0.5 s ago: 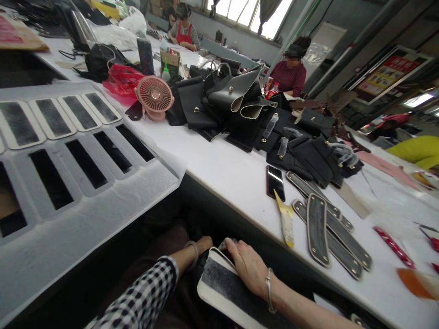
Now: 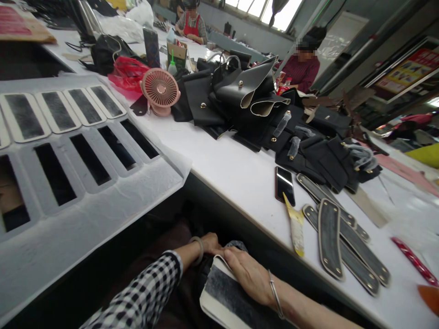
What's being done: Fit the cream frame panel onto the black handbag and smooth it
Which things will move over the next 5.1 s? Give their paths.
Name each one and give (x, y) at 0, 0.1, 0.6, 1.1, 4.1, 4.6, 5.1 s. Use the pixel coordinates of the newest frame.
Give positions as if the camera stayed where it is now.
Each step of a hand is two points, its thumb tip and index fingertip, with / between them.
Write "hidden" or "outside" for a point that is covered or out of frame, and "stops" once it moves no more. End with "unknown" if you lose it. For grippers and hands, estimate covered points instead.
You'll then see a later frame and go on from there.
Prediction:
cream-edged dark frame panel: (237, 303) (236, 302) (248, 309) (262, 322) hidden hidden (264, 324)
black handbag with wrapped handle: (230, 306) (229, 306) (239, 310) outside hidden hidden outside
right hand: (225, 249)/(209, 257) (224, 253)/(208, 252) (238, 269)/(223, 251) (288, 305)/(265, 281) outside unknown

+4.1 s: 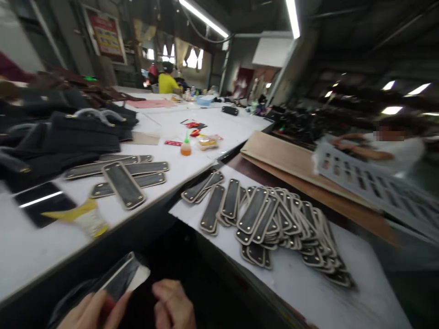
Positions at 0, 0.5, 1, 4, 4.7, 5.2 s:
cream-edged dark frame panel: hidden hidden outside outside (104, 316) outside
black handbag with wrapped handle: hidden hidden outside outside outside (68, 311)

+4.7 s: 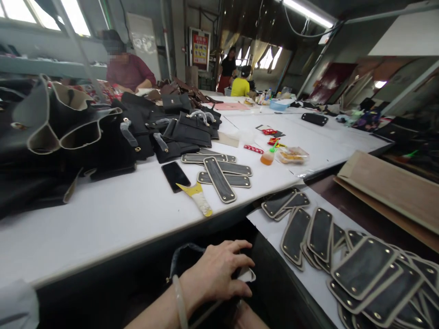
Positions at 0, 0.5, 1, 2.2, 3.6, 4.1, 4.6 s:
cream-edged dark frame panel: (219, 294) (211, 298) (201, 301) (217, 287) (217, 287) (214, 285) (204, 296)
black handbag with wrapped handle: (209, 302) (189, 269) (208, 312) (217, 293) (215, 289) (214, 291) (206, 305)
yellow curved-edge scraper: (198, 197) (198, 197) (253, 215) (260, 292) (258, 301) (245, 297) (233, 296)
left hand: (253, 304)/(256, 270) (255, 283)/(259, 270) (260, 265)/(258, 253) (247, 280)/(254, 243) (243, 279)/(258, 239) (256, 259)/(255, 236) (260, 256)/(249, 263)

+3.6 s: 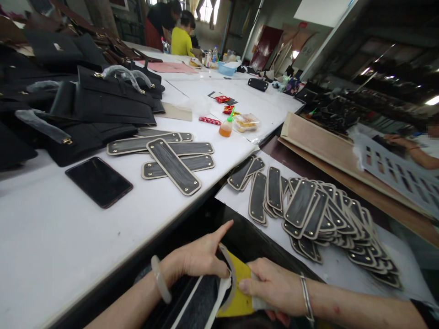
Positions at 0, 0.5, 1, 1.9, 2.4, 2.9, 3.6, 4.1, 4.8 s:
cream-edged dark frame panel: (198, 306) (194, 311) outside outside outside outside outside (196, 325) outside
black handbag with wrapped handle: (195, 311) (193, 319) outside outside outside outside outside (204, 328) outside
yellow curved-edge scraper: (241, 287) (229, 290) (218, 297) (238, 263) (218, 251) (199, 240) (237, 251) (220, 240) (224, 248)
left hand: (225, 281)/(231, 222) (235, 255)/(228, 219) (239, 252)/(227, 256) (217, 256)/(227, 254) (215, 259)/(213, 270) unknown
right hand: (241, 284)/(246, 297) (232, 282)/(235, 298) (218, 281)/(222, 326) (229, 266)/(215, 252) unknown

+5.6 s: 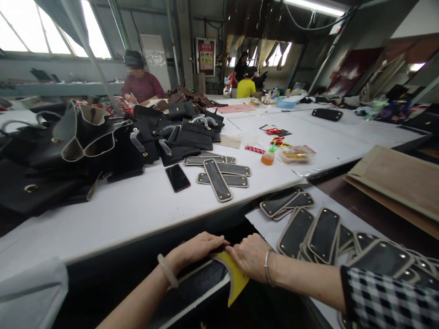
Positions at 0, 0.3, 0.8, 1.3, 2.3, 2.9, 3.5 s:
cream-edged dark frame panel: (189, 290) (191, 290) (195, 285) (196, 287) (171, 303) (164, 308) (171, 304)
black handbag with wrapped handle: (193, 303) (196, 303) (199, 302) (196, 297) (172, 301) (167, 304) (172, 305)
yellow curved-edge scraper: (236, 273) (247, 288) (241, 257) (211, 257) (144, 288) (144, 284) (159, 289)
left hand: (226, 239)/(231, 249) (230, 246)/(226, 261) (226, 248)/(223, 257) (127, 319)/(148, 297) (121, 321)/(117, 300) (130, 319)/(129, 297) (134, 316)/(136, 287)
right hand: (227, 246)/(239, 257) (237, 253)/(251, 277) (240, 241)/(244, 251) (201, 246)/(213, 245) (117, 308)/(138, 276) (118, 313)/(136, 280) (132, 302)/(153, 278)

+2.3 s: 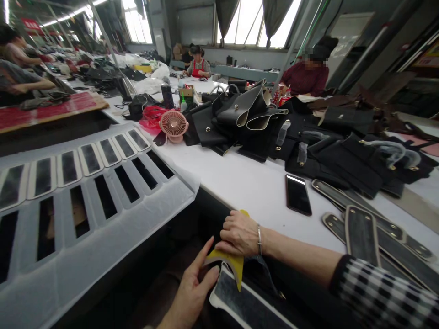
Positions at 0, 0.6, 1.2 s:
cream-edged dark frame panel: (250, 309) (244, 304) (256, 316)
black handbag with wrapped handle: (252, 309) (247, 303) (256, 318)
yellow curved-edge scraper: (232, 259) (234, 257) (241, 276)
left hand: (218, 266)/(211, 238) (220, 270)/(220, 249) (224, 273)/(230, 252)
right hand: (214, 248)/(229, 242) (214, 253)/(227, 243) (223, 257)/(236, 257)

